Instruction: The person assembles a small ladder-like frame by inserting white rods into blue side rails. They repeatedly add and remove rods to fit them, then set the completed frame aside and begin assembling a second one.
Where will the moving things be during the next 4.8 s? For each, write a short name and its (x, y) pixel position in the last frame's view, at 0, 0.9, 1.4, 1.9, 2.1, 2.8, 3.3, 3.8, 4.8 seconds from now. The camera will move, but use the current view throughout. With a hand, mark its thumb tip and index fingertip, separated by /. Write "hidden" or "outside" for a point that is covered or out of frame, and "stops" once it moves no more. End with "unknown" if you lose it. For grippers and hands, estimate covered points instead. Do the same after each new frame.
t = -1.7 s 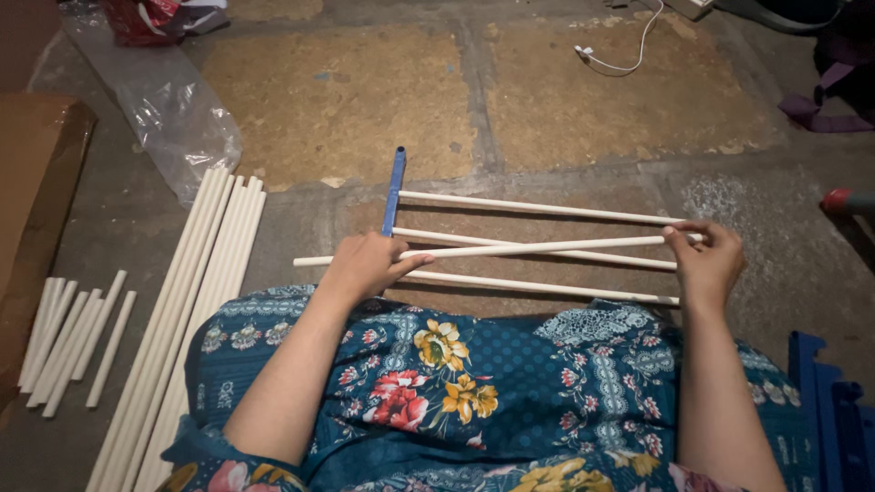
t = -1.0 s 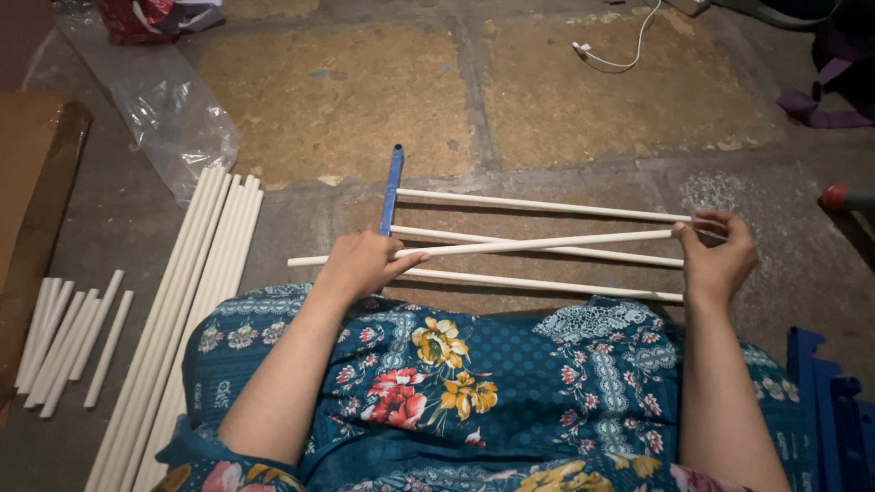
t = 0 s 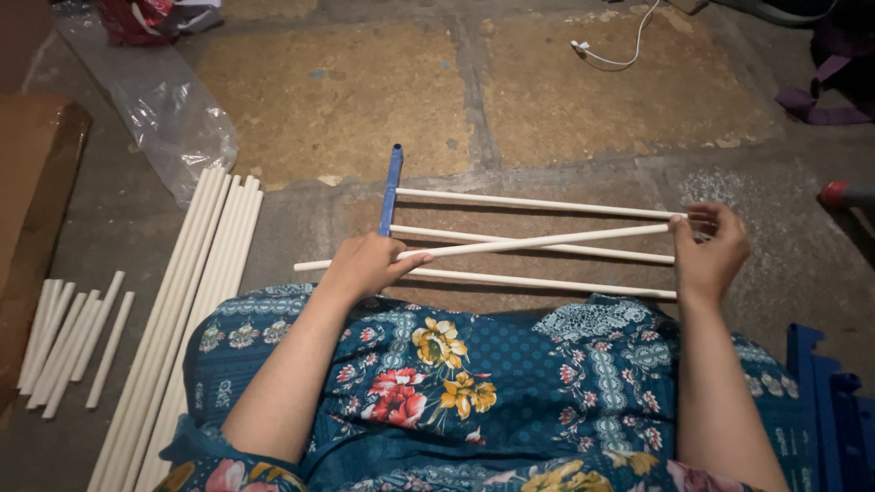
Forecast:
long white rod: (495, 246) (470, 248) (427, 254) (448, 267) (436, 250) (486, 251) (578, 249) (593, 261) (561, 192)
left hand: (429, 258)/(395, 269) (427, 259)/(406, 255) (430, 262)/(406, 258) (436, 273)/(416, 266) (428, 259)/(404, 256) (429, 264)/(410, 256) (404, 260)/(395, 252) (418, 245)/(401, 237) (396, 169)/(387, 155)
right hand: (679, 220)/(692, 211) (633, 225)/(639, 221) (575, 257)/(590, 229) (508, 287)/(502, 270) (612, 259)/(607, 244) (541, 259)/(528, 246) (542, 259)/(535, 240) (508, 262)/(494, 243) (484, 169)/(475, 157)

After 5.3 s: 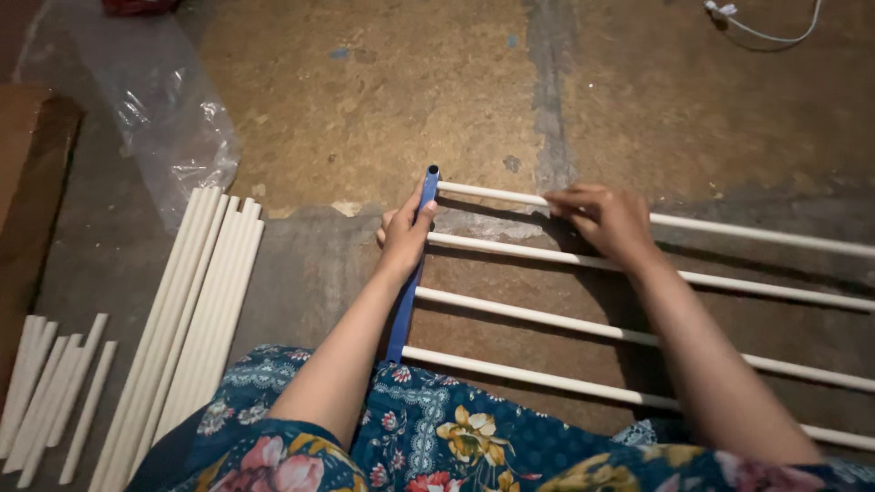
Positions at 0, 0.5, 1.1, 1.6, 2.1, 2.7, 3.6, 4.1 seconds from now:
long white rod: (656, 219) (649, 215) (638, 241) (483, 198) stops
long white rod: (636, 396) (636, 396) (636, 396) (636, 396) (636, 396) (636, 396) (474, 353) (476, 358)
blue plastic side rail: (414, 265) (411, 266) (408, 289) (402, 278) (386, 293) (283, 301) stops
blue plastic side rail: outside outside outside outside outside outside (762, 296) (779, 295)
left hand: (433, 208)/(424, 183) (430, 211)/(420, 186) (414, 227)/(405, 226) (409, 272)/(379, 275) (387, 269)/(368, 267) (318, 256)/(283, 241) (562, 370)/(581, 340) (562, 375)/(563, 359)
right hand: (562, 217)/(545, 200) (549, 206)/(537, 191) (620, 284)/(618, 245) outside outside outside (775, 312)/(751, 306) (788, 315)/(768, 298)

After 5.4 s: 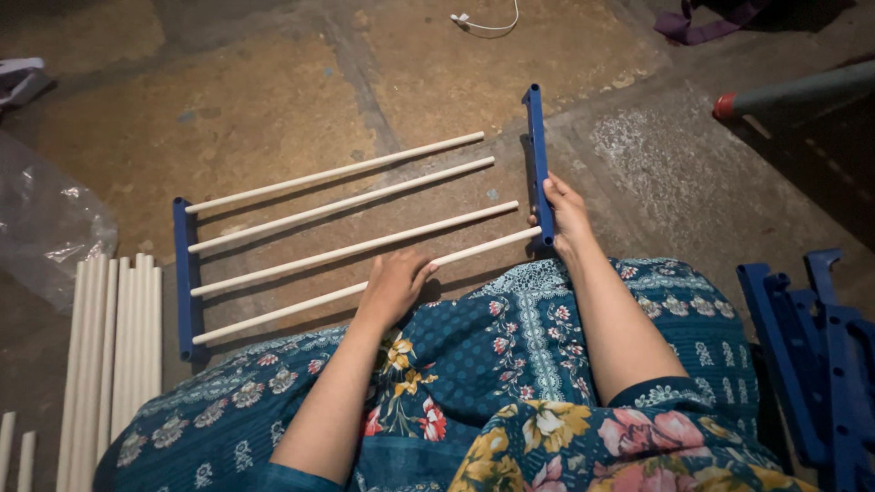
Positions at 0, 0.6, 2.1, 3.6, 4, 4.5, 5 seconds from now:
long white rod: (369, 286) (368, 284) (360, 287) (343, 291) stops
blue plastic side rail: (540, 167) (528, 164) (514, 183) (516, 191) stops
left hand: (435, 267)/(431, 265) (434, 267)/(428, 268) (429, 270)/(424, 270) (368, 258)/(375, 236) (367, 259)/(372, 237) (367, 261)/(372, 234) (374, 257)/(383, 233)
right hand: (546, 181)/(539, 171) (535, 181)/(529, 170) (525, 195)/(519, 185) (517, 210)/(516, 204) stops

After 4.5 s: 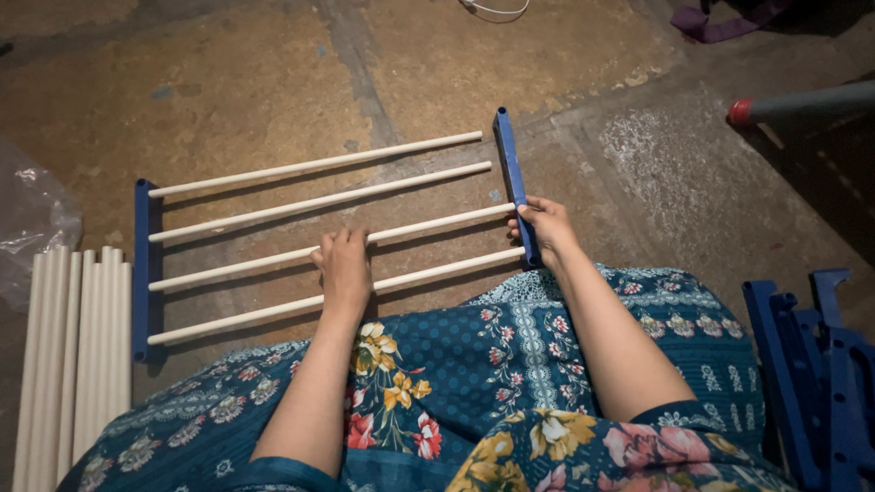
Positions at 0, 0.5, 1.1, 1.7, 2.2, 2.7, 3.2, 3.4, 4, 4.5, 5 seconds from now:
long white rod: (323, 201) (323, 201) (323, 201) (323, 201) (323, 201) (323, 201) (323, 201) (323, 201) (323, 201) (323, 201) (297, 189)
long white rod: (335, 246) (334, 247) (322, 253) (321, 249) (323, 250) (316, 248) stops
long white rod: (339, 294) (339, 294) (339, 294) (339, 294) (339, 294) (324, 292) (328, 289) (329, 289) (328, 292) (323, 299) (321, 299)
blue plastic side rail: (515, 187) (514, 188) (500, 189) (492, 190) stops
left hand: (360, 259)/(366, 230) (368, 254)/(378, 230) (418, 233)/(424, 221) (416, 233)/(422, 220) (416, 234)/(423, 219) (459, 276)/(462, 252) (470, 257)/(465, 257) (472, 259)/(464, 261) (471, 259)/(464, 262) (475, 259)/(468, 260) (377, 202)/(368, 176)
right hand: (521, 206)/(517, 200) (519, 207)/(516, 200) (505, 209)/(497, 196) (501, 210)/(491, 200) (501, 210)/(493, 197) (501, 206)/(493, 204) (502, 202)/(494, 199) (502, 202)/(493, 201) (502, 203)/(492, 202) (499, 204)/(489, 205) (489, 160)/(485, 155)

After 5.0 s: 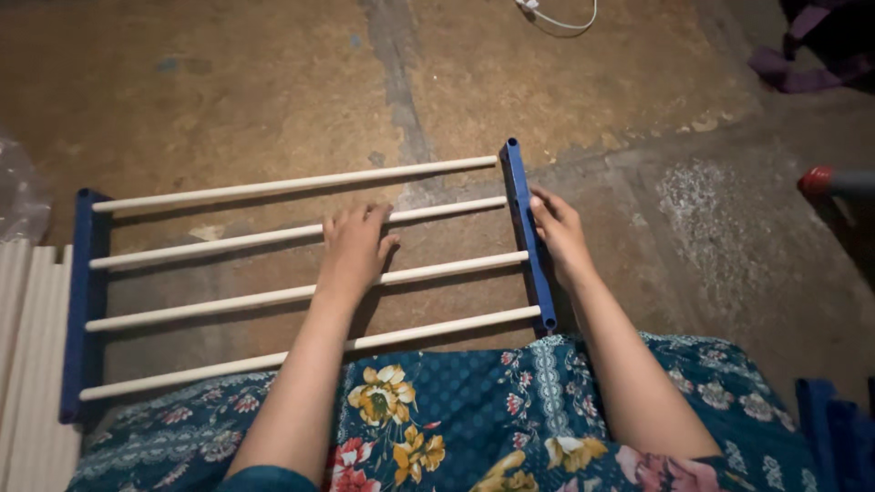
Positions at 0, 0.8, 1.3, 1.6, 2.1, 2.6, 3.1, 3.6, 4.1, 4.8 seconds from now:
long white rod: (301, 232) (312, 229) (314, 231) (312, 233) (314, 235) (311, 236) (315, 242) (310, 239) (359, 233) (370, 220)
blue plastic side rail: (82, 305) (82, 305) (82, 305) (82, 305) (82, 305) (82, 305) (82, 305) (82, 305) (82, 305) (110, 283)
blue plastic side rail: (528, 234) (528, 228) (528, 230) (528, 230) (528, 232) (527, 232) (528, 234) (525, 233) (538, 249) (551, 241)
left hand: (395, 238)/(389, 207) (403, 222)/(405, 208) (406, 222)/(408, 210) (406, 222)/(408, 210) (408, 223)/(410, 210) (405, 223)/(408, 208) (404, 228)/(414, 214) (406, 229)/(413, 213) (389, 240)/(382, 209) (88, 243)/(96, 246)
right hand: (533, 201)/(527, 191) (526, 195)/(516, 190) (524, 196)/(514, 190) (524, 196)/(513, 188) (524, 198)/(516, 189) (525, 200)/(515, 191) (526, 201)/(516, 192) (523, 202)/(512, 194) (521, 217)/(532, 202) (534, 208)/(536, 204)

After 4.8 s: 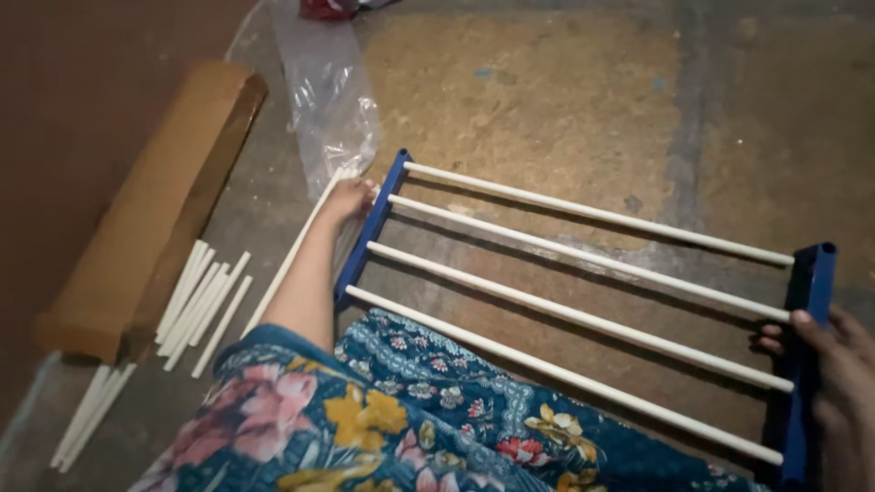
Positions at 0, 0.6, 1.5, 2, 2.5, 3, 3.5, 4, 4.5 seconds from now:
long white rod: (585, 209) (568, 204) (607, 218) (608, 218) (606, 218) stops
long white rod: (577, 254) (569, 250) (613, 264) (615, 266) (612, 267) (611, 268) (608, 268) stops
long white rod: (566, 312) (549, 300) (591, 321) (593, 321) (590, 320) (589, 319) stops
long white rod: (550, 368) (534, 356) (580, 381) (582, 381) (579, 381) (578, 378) (575, 378) stops
blue plastic side rail: (372, 227) (370, 223) (400, 233) stops
blue plastic side rail: (807, 366) (801, 363) (872, 384) outside (872, 386) (870, 385) (869, 385) (866, 383) (859, 381)
left hand: (369, 194)/(371, 197) (382, 181)/(388, 190) (439, 211)/(434, 204) (437, 210)/(432, 206) (427, 188)/(430, 206) (430, 202)/(432, 204) (419, 182)/(426, 208) stops
right hand: (796, 317)/(800, 313) (792, 318)/(796, 311) (855, 340)/(853, 345) (860, 341)/(855, 344) (859, 344)/(863, 341) (858, 344)/(860, 338) (855, 337)/(853, 338) (852, 337)/(848, 337) (846, 336)/(841, 335)

